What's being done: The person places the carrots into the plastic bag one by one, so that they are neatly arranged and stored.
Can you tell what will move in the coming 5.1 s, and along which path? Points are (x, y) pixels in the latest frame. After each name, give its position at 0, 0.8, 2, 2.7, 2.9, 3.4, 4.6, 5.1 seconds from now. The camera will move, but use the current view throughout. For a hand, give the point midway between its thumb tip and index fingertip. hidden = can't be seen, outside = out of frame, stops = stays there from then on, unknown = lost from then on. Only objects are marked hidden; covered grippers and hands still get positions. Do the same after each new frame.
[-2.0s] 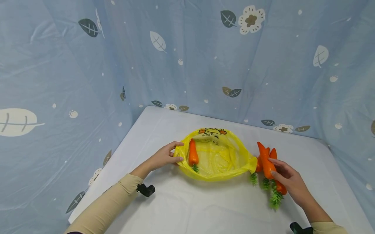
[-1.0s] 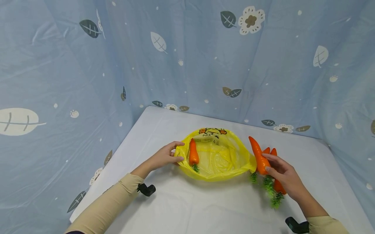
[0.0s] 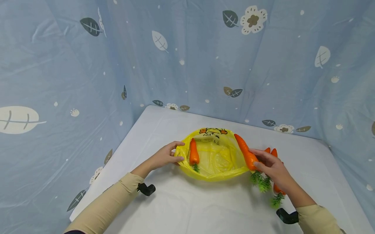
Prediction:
orange toy carrot with green leaves: (247, 155) (238, 154) (226, 154) (220, 151) (218, 149) (214, 146) (202, 151) (200, 152)
right hand: (252, 157) (242, 156) (228, 154) (221, 150) (219, 147) (214, 145) (201, 152) (198, 155)

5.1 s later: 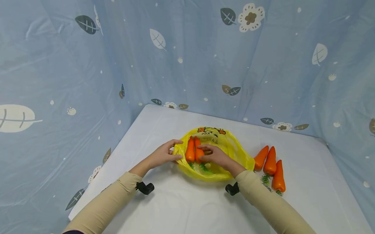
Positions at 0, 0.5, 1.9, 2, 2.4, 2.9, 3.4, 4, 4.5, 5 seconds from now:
right hand: (197, 153) (195, 154) (202, 152) (203, 152) (208, 151) (214, 151) (223, 153) (230, 153) (236, 154) (244, 154)

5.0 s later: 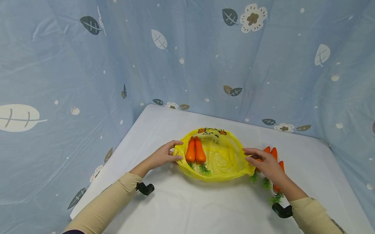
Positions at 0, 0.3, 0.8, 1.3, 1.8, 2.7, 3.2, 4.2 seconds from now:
right hand: (245, 155) (249, 156) (254, 158) (260, 159) (267, 163) (282, 171) (286, 175) (281, 177)

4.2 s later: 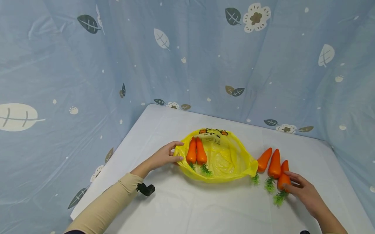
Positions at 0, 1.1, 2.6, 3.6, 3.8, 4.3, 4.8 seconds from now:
orange toy carrot with green leaves: (284, 177) (285, 174) (285, 168) (276, 167) (273, 167) (270, 165) (267, 163)
right hand: (283, 178) (286, 176) (285, 173) (277, 171) (275, 171) (273, 170) (270, 168)

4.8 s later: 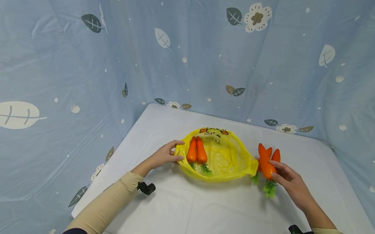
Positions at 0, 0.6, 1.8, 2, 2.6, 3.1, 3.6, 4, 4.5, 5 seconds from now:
orange toy carrot with green leaves: (267, 162) (261, 161) (241, 155) (238, 155) (232, 152) (226, 150) (221, 147) (217, 146) (214, 147) (210, 150)
right hand: (270, 168) (265, 167) (246, 161) (244, 160) (236, 156) (228, 154) (222, 150) (218, 147) (214, 149) (209, 153)

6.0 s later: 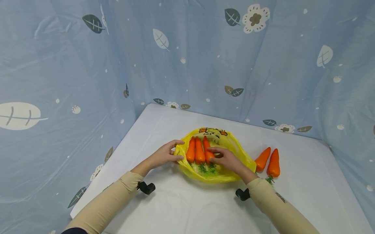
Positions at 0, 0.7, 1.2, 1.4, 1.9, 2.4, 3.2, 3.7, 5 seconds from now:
right hand: (207, 155) (212, 155) (216, 157) (219, 156) (220, 156) (225, 155) (235, 152) (243, 151) (256, 155)

